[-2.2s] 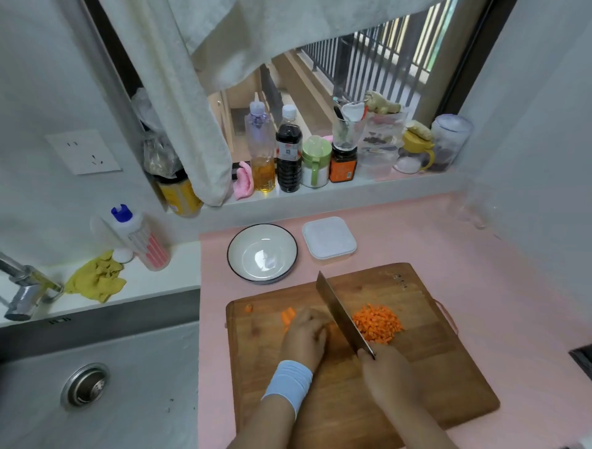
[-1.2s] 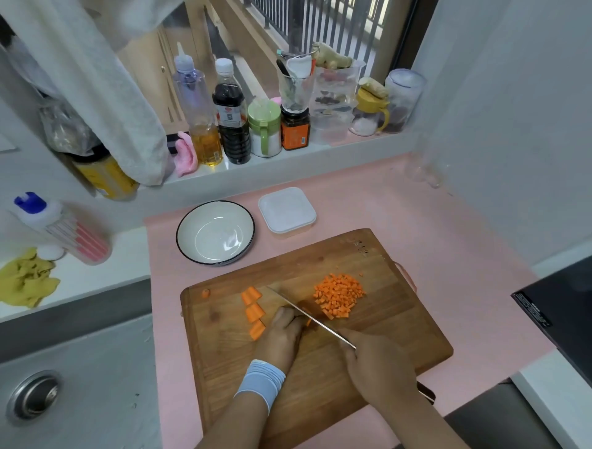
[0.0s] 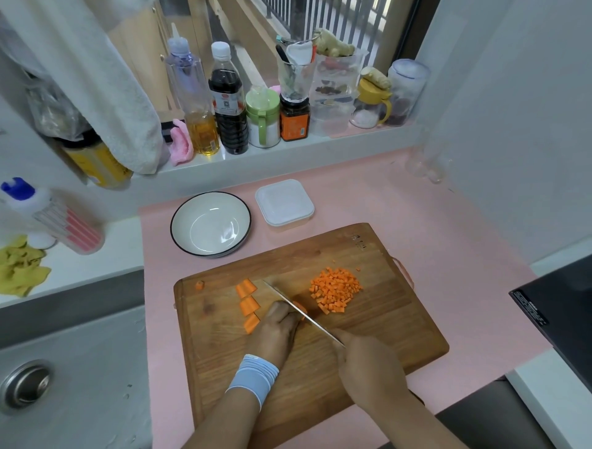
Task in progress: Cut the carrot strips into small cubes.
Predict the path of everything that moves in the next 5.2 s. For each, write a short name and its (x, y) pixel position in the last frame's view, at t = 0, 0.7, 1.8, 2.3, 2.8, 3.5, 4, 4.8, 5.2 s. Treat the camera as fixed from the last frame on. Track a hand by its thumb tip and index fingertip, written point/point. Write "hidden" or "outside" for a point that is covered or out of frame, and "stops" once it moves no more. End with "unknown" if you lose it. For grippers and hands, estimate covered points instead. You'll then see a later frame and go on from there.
steel cleaver with dark handle: (313, 321) (312, 310) (307, 306) (310, 317) (305, 313) (320, 306) (317, 329) (330, 280) (327, 277)
left hand: (295, 323)/(302, 313) (298, 318)/(300, 315) (296, 319)/(297, 317) (295, 318)/(297, 318) (295, 318)/(296, 317) (245, 283)/(250, 284) (304, 313)/(303, 306) (275, 298)/(280, 291) (303, 304)/(307, 290)
right hand: (335, 341)/(326, 327) (332, 331)/(333, 342) (327, 326)/(330, 336) (333, 340)/(332, 345) (331, 337)/(330, 343) (343, 320)/(346, 331) (360, 326)/(334, 320) (357, 301)/(362, 315) (345, 302)/(344, 317)

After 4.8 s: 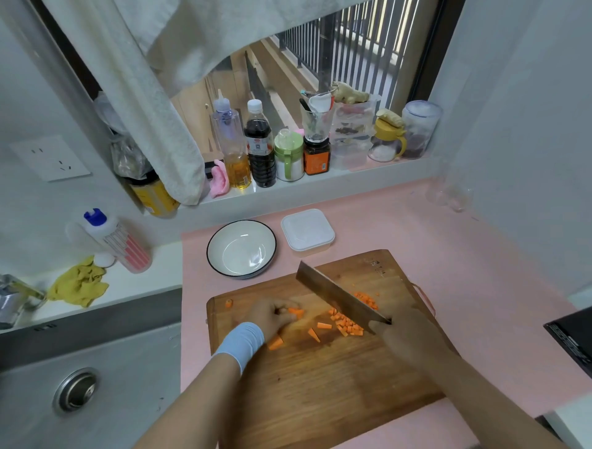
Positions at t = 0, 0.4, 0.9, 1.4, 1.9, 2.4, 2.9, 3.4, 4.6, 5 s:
steel cleaver with dark handle: (346, 300) (343, 297) (333, 314) (330, 320) (329, 321) (329, 322) (332, 325) (326, 331) (325, 331) (323, 340)
carrot piece cut into strips: (315, 330) (322, 326) (313, 336) (312, 338) (313, 338) (314, 338) (318, 339) (316, 343) stops
left hand: (296, 317)/(300, 310) (322, 324)/(326, 311) (318, 344)/(316, 319) (300, 346)/(310, 319) (306, 348)/(303, 345) (302, 354)/(309, 339) (320, 349)/(317, 330) (307, 349)/(314, 339) (315, 355)/(317, 353) (313, 356)/(317, 353)
right hand: (372, 321)/(377, 334) (360, 322)/(359, 336) (350, 332)/(348, 350) (348, 341)/(341, 353) (348, 341)/(342, 355) (347, 342)/(341, 353) (348, 347)/(350, 367) (341, 353)/(340, 373) (341, 352)/(340, 372) (338, 355)/(334, 360)

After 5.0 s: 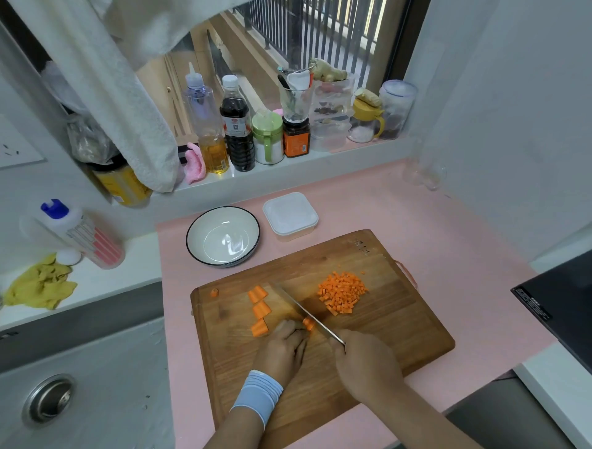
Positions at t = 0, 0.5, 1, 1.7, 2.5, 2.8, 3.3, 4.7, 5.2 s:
steel cleaver with dark handle: (316, 320) (318, 330) (310, 312) (319, 331) (319, 328) (325, 336) (320, 329) (350, 286) (353, 315)
carrot piece cut into strips: (308, 324) (308, 325) (308, 325) (309, 326) (310, 329) (311, 332) hidden (335, 303) hidden
left hand: (306, 337)/(310, 334) (307, 336)/(310, 335) (305, 335)/(311, 335) (305, 334)/(309, 334) (306, 332)/(308, 334) (306, 332)/(308, 335) (306, 332)/(308, 336) (332, 305)/(327, 310) (304, 295)/(328, 300)
right hand: (332, 334)/(329, 339) (342, 347)/(334, 331) (329, 333)/(328, 340) (344, 354)/(339, 357) (343, 347)/(339, 347) (351, 358)/(348, 362) (340, 348)/(341, 357) (373, 299)/(377, 315) (394, 332)/(388, 326)

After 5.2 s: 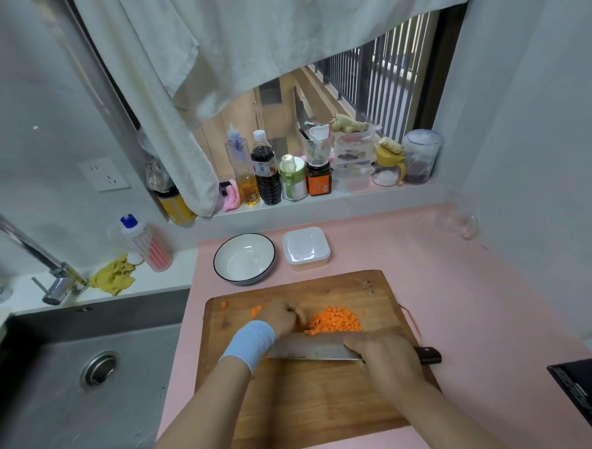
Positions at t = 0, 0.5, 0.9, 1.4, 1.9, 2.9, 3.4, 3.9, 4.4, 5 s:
steel cleaver with dark handle: (328, 347) (326, 350) (315, 341) (292, 327) (297, 334) (294, 352) (298, 339) (297, 351) (296, 341) (297, 355)
orange carrot slab: (250, 343) (250, 343) (250, 343) (254, 343) (283, 352) (297, 347) (300, 350) (297, 349) (296, 353) (296, 356)
left hand: (286, 318)/(305, 326) (305, 332)/(336, 328) (249, 313)/(265, 305) (253, 348)/(253, 338) (272, 356)/(285, 338) (289, 353)/(298, 351) (288, 356)/(294, 356) stops
right hand: (368, 375)/(360, 366) (372, 385)/(358, 374) (349, 350)/(333, 344) (302, 346)/(300, 358) (307, 356)/(305, 373) (310, 371)/(310, 351) (311, 359)/(314, 366) (313, 376)/(312, 378) (307, 361)/(308, 373) (311, 378)/(313, 384)

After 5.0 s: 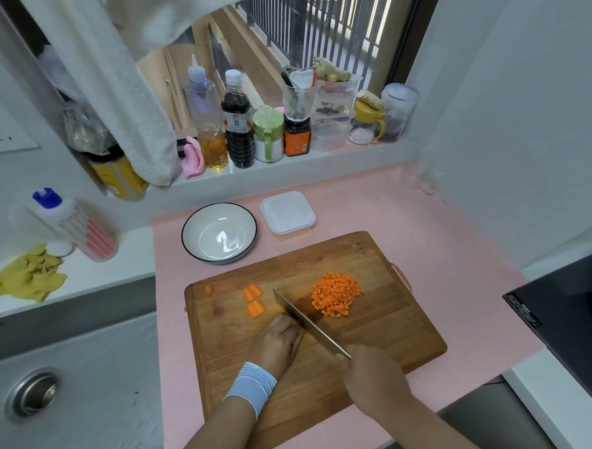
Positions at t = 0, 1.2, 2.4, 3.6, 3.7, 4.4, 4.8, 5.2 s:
steel cleaver with dark handle: (317, 331) (330, 297) (325, 309) (311, 315) (310, 315) (306, 318) (306, 330) (315, 344)
left hand: (301, 329)/(302, 330) (305, 326)/(307, 311) (294, 332)/(293, 313) (295, 347)/(296, 331) (299, 343)/(296, 330) (290, 345)/(296, 333) (294, 342)/(298, 341) (294, 342)/(298, 342)
right hand: (339, 351)/(338, 355) (348, 320)/(352, 341) (344, 330)/(343, 345) (325, 336)/(325, 351) (326, 337)/(326, 353) (322, 339)/(319, 351) (327, 350)/(325, 353) (337, 366)/(335, 370)

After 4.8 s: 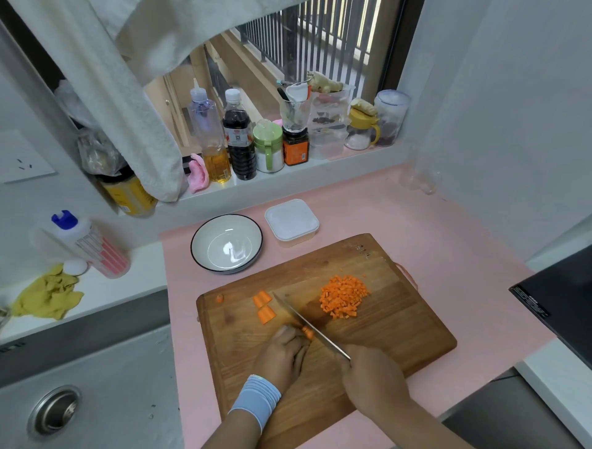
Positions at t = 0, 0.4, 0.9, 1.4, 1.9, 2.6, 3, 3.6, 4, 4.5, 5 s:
steel cleaver with dark handle: (317, 331) (326, 345) (318, 332) (319, 336) (322, 343) (337, 315) (353, 294) (353, 286) (349, 285) (322, 305) (317, 332)
orange carrot slab: (308, 333) (310, 337) (309, 337) (307, 336) (305, 336) (304, 335) (330, 312) (326, 309) (326, 310) hidden hidden
orange carrot slab: (265, 315) (265, 315) (265, 315) (265, 315) (265, 315) (265, 315) (265, 315) (265, 315) (265, 315) (267, 313) (297, 335)
left hand: (306, 345)/(310, 344) (306, 345)/(310, 344) (308, 344)/(310, 343) (306, 345)/(307, 346) (307, 345)/(308, 346) (305, 345)/(299, 327) (327, 316)/(324, 308) (324, 311)/(308, 302) (330, 323)/(319, 299) (261, 319)/(260, 308) (293, 347)/(295, 342)
right hand: (338, 350)/(337, 353) (350, 365)/(348, 370) (339, 351)/(342, 358) (342, 356)/(343, 370) (343, 363)/(348, 380) (359, 336)/(367, 354) (374, 310)/(381, 327) (377, 301)/(388, 315) (372, 298)/(380, 312) (346, 314)/(344, 323) (342, 336)/(327, 326)

